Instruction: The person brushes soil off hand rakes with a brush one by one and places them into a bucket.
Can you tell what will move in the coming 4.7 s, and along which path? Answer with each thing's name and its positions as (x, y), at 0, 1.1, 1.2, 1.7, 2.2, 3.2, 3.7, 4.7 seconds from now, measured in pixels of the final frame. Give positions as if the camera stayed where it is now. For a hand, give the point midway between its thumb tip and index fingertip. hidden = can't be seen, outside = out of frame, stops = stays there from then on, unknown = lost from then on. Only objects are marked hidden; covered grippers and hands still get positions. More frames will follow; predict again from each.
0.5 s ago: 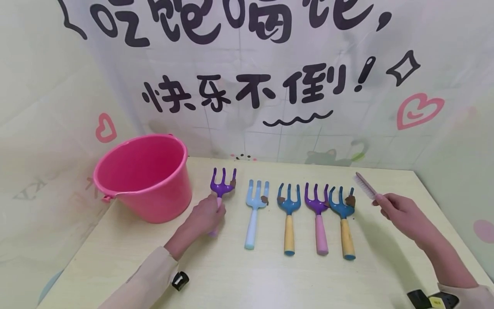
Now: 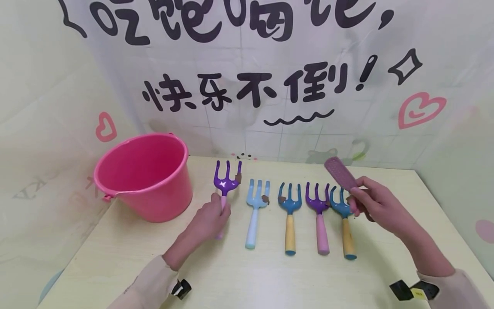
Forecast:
purple hand rake with pink handle: (225, 194) (239, 199) stops
mauve cleaning brush: (350, 185) (269, 191) (270, 191) (272, 186) (272, 181) (275, 175) (276, 173) (282, 166)
left hand: (219, 204) (235, 210) stops
right hand: (343, 193) (267, 197) (268, 196) (270, 191) (269, 186) (271, 179) (273, 177) (278, 173)

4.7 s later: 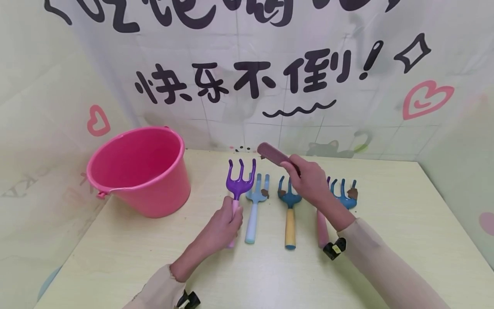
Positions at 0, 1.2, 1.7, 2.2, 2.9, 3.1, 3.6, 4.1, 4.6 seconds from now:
purple hand rake with pink handle: (236, 198) (237, 197) (236, 199) (236, 198) (241, 202) (243, 203) (241, 203) (241, 203) (245, 206)
mauve cleaning brush: (282, 160) (291, 165) (284, 170) (277, 174) (267, 180) (265, 180) (265, 181) (262, 188) (271, 170)
right hand: (277, 168) (286, 173) (279, 179) (273, 183) (262, 189) (260, 188) (259, 190) (258, 195) (264, 179)

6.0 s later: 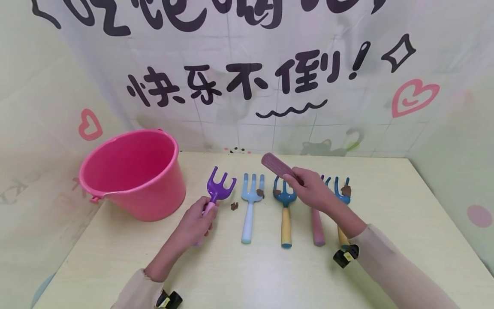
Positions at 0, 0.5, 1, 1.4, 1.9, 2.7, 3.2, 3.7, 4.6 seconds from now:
purple hand rake with pink handle: (213, 201) (205, 202) (207, 197) (204, 187) (187, 175) (157, 160) (137, 157) (130, 159) (122, 166)
mauve cleaning brush: (286, 173) (296, 177) (300, 179) (300, 178) (301, 177) (307, 177) (308, 176) stops
left hand: (211, 206) (202, 206) (203, 201) (199, 192) (183, 183) (153, 171) (134, 168) (127, 168) (115, 180)
right hand: (279, 181) (290, 187) (296, 189) (297, 188) (297, 188) (301, 187) (302, 187) (302, 187) (306, 187)

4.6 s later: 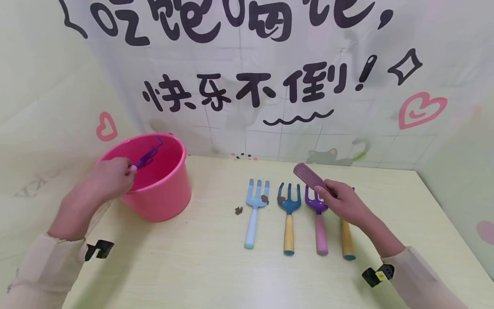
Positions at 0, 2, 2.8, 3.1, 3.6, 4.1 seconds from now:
purple hand rake with pink handle: (137, 166) hidden (138, 187) stops
left hand: (128, 179) (133, 182) (176, 162) (205, 180) (238, 217) (247, 226)

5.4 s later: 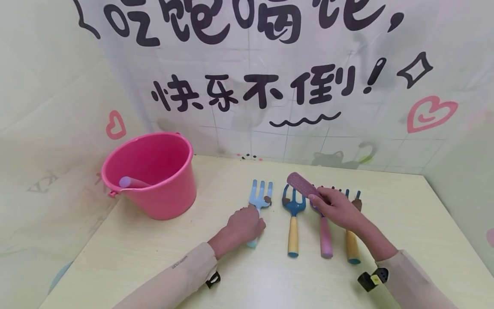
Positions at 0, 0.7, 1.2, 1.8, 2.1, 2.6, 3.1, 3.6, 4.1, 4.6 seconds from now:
light blue hand rake: (259, 209) (250, 198) (251, 198) (252, 199) stops
mauve cleaning brush: (310, 191) (310, 192) (292, 190) (280, 194) (286, 187) (281, 196) (279, 194) stops
left hand: (250, 219) (244, 209) (248, 205) (249, 207) (247, 209) (248, 209) stops
right hand: (306, 203) (305, 203) (288, 201) (275, 201) (279, 195) (277, 201) (275, 198) stops

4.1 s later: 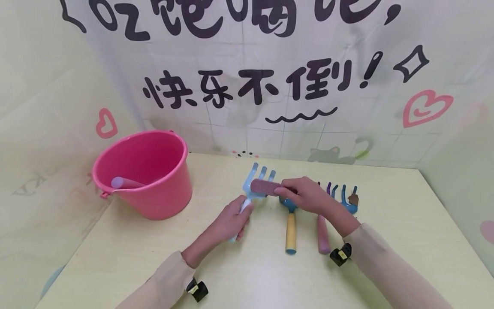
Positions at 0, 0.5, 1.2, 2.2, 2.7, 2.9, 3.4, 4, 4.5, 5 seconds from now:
light blue hand rake: (249, 199) (248, 200) (250, 202) (235, 202) (220, 197) (219, 197) (214, 188) (198, 171) (178, 159) (154, 152)
mauve cleaning brush: (277, 190) (276, 189) (280, 176) (288, 175) (303, 177) (308, 177) (308, 177) (311, 178) stops
left hand: (246, 209) (247, 209) (248, 211) (234, 210) (220, 206) (218, 204) (213, 196) (200, 181) (181, 169) (157, 163)
right hand: (273, 195) (271, 195) (273, 183) (281, 183) (297, 185) (301, 186) (303, 186) (305, 187) stops

